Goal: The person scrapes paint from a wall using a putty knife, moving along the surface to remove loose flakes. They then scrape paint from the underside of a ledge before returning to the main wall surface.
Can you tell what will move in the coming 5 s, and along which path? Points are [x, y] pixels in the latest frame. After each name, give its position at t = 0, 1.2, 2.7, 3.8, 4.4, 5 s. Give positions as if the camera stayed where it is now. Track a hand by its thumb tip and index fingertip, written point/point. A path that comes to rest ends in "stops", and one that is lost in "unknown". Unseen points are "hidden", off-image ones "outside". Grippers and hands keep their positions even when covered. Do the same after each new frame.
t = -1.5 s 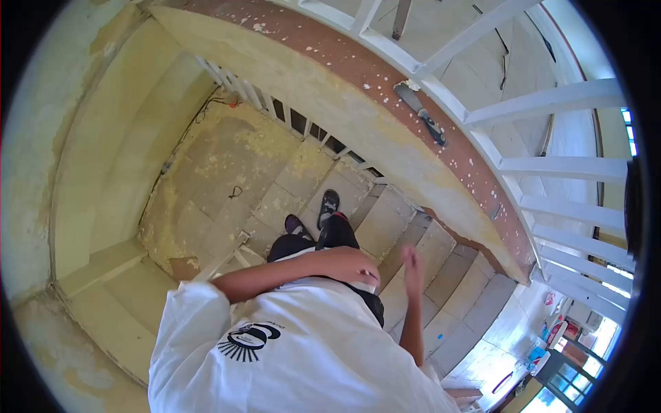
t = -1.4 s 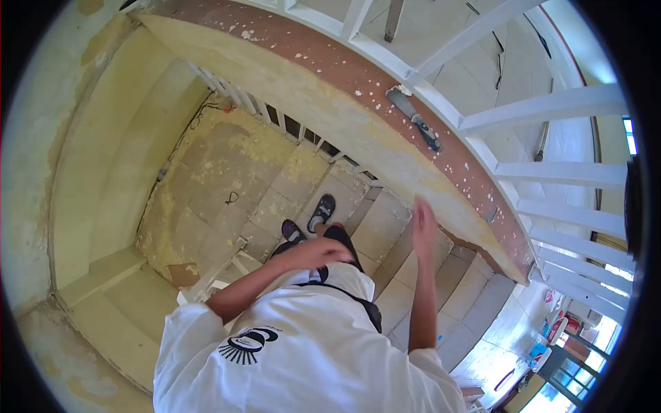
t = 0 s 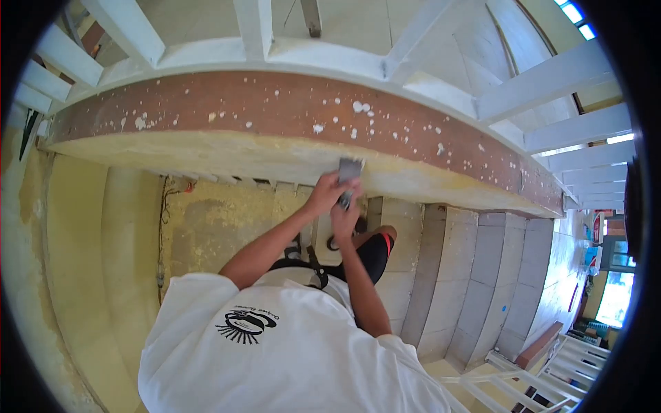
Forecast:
putty knife with black handle: [348, 184] [333, 190] [272, 184] [224, 177] [232, 179] [220, 186]
left hand: [351, 187]/[352, 190] [339, 187]/[340, 193] [268, 172]/[280, 175] [221, 164]/[234, 167] [225, 162]/[237, 165] [219, 165]/[230, 172]
right hand: [333, 207]/[336, 203] [322, 202]/[325, 203] [282, 198]/[287, 198] [241, 201]/[248, 191] [245, 203]/[251, 188] [236, 208]/[244, 196]

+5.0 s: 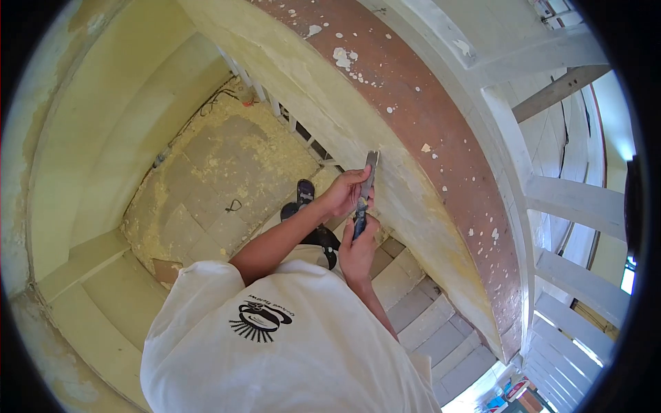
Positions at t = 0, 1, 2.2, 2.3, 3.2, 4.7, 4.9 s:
putty knife with black handle: [364, 196] [292, 95] [174, 59] [164, 53] [153, 33] [166, 4] [165, 6]
left hand: [365, 166]/[371, 182] [280, 69]/[293, 80] [166, 47]/[180, 50] [158, 41]/[171, 42] [145, 25]/[155, 27] outside outside
right hand: [356, 222]/[369, 216] [288, 115]/[302, 107] [175, 67]/[175, 74] [164, 56]/[164, 64] [156, 34]/[157, 44] [166, 11]/[163, 21] [164, 12]/[161, 22]

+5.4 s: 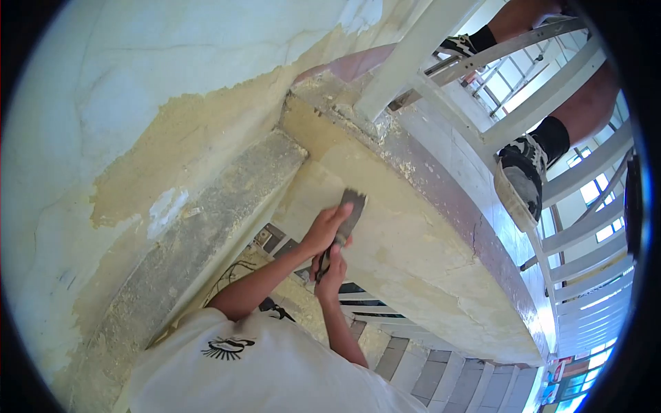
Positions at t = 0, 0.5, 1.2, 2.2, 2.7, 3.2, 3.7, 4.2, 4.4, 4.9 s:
putty knife with black handle: [340, 235] [375, 254] [396, 249] [363, 266] [332, 254] [315, 244] [315, 240] [314, 243] [315, 247] [316, 239]
left hand: [348, 202]/[350, 222] [391, 227]/[387, 241] [412, 229]/[401, 243] [380, 242]/[374, 256] [340, 232]/[338, 248] [326, 220]/[321, 235] [324, 217]/[322, 233] [310, 221]/[318, 239] [309, 221]/[318, 240] [307, 213]/[317, 227]
right hand: [339, 247]/[320, 256] [377, 263]/[354, 267] [397, 259]/[373, 266] [364, 274]/[343, 280] [330, 260]/[316, 271] [313, 249]/[296, 258] [313, 246]/[297, 255] [311, 256]/[319, 246] [310, 261]/[314, 257] [315, 251]/[319, 252]

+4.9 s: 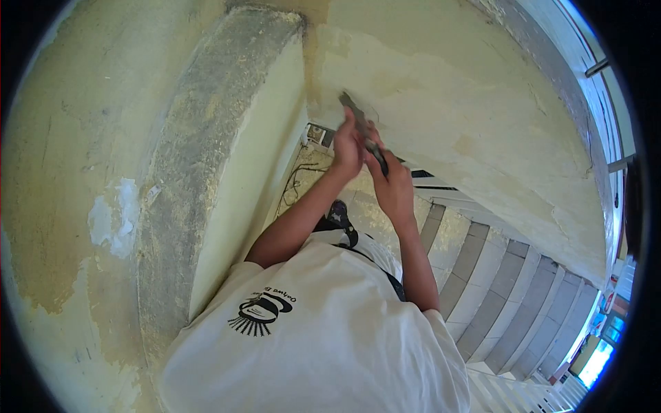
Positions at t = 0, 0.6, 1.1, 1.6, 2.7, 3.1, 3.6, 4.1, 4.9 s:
putty knife with black handle: [366, 136] [355, 130] [338, 122] [350, 133] [371, 160] [367, 162] [367, 161] [366, 161] [376, 165]
left hand: [343, 104]/[363, 120] [336, 109]/[357, 124] [318, 105]/[339, 117] [335, 106]/[352, 123] [376, 141]/[370, 146] [376, 138]/[371, 142] [376, 140]/[373, 148] [371, 140]/[369, 146] [386, 143]/[384, 152]
right hand: [367, 155]/[375, 154] [362, 152]/[369, 152] [349, 153]/[358, 152] [354, 158]/[364, 157] [356, 172]/[358, 177] [354, 171]/[355, 176] [352, 175]/[352, 180] [352, 174]/[352, 180] [361, 176]/[364, 181]

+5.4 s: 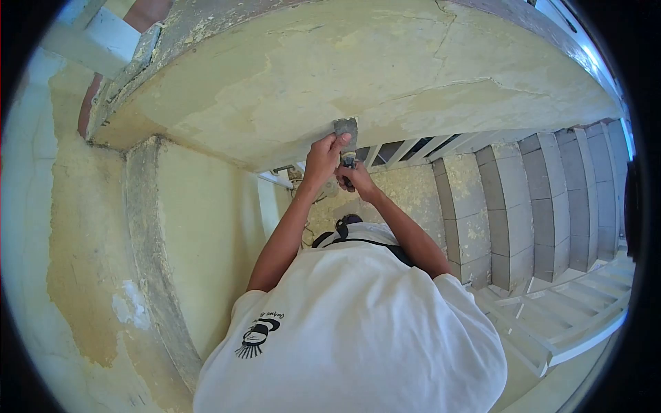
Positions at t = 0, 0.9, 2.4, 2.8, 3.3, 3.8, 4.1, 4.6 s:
putty knife with black handle: [347, 153] [346, 146] [399, 146] [404, 137] [412, 136] [420, 138] [417, 141] [409, 148]
left hand: [347, 135]/[339, 149] [344, 128]/[338, 145] [404, 129]/[386, 142] [411, 119]/[394, 134] [422, 117]/[408, 132] [423, 120]/[409, 135] [423, 125]/[407, 138] [413, 129]/[402, 141]
right hand: [338, 172]/[342, 178] [340, 166]/[346, 174] [402, 150]/[389, 167] [406, 149]/[395, 169] [413, 147]/[401, 169] [426, 146]/[412, 165] [423, 149]/[409, 165] [414, 154]/[405, 170]

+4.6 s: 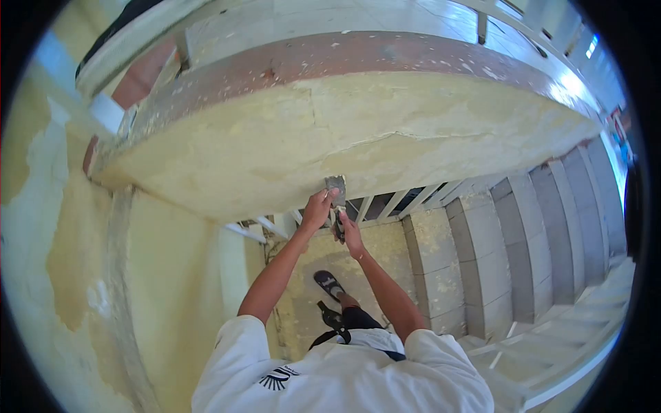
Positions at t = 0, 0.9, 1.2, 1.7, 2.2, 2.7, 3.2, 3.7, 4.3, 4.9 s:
putty knife with black handle: [337, 206] [350, 199] [347, 194] [350, 202] [334, 207] [331, 208] [334, 209] [355, 201] [357, 193] [348, 198]
left hand: [336, 189]/[331, 201] [335, 191]/[349, 195] [330, 187]/[346, 188] [337, 191]/[349, 195] [327, 193]/[331, 201] [325, 195]/[327, 202] [326, 195]/[330, 203] [340, 191]/[351, 199] [332, 187]/[348, 187] [325, 188]/[338, 190]
right hand: [342, 212]/[336, 227] [359, 212]/[364, 211] [364, 204]/[365, 197] [357, 217]/[357, 217] [334, 223]/[338, 229] [328, 224]/[332, 230] [331, 223]/[335, 230] [366, 216]/[366, 207] [372, 203]/[368, 191] [366, 210]/[363, 197]

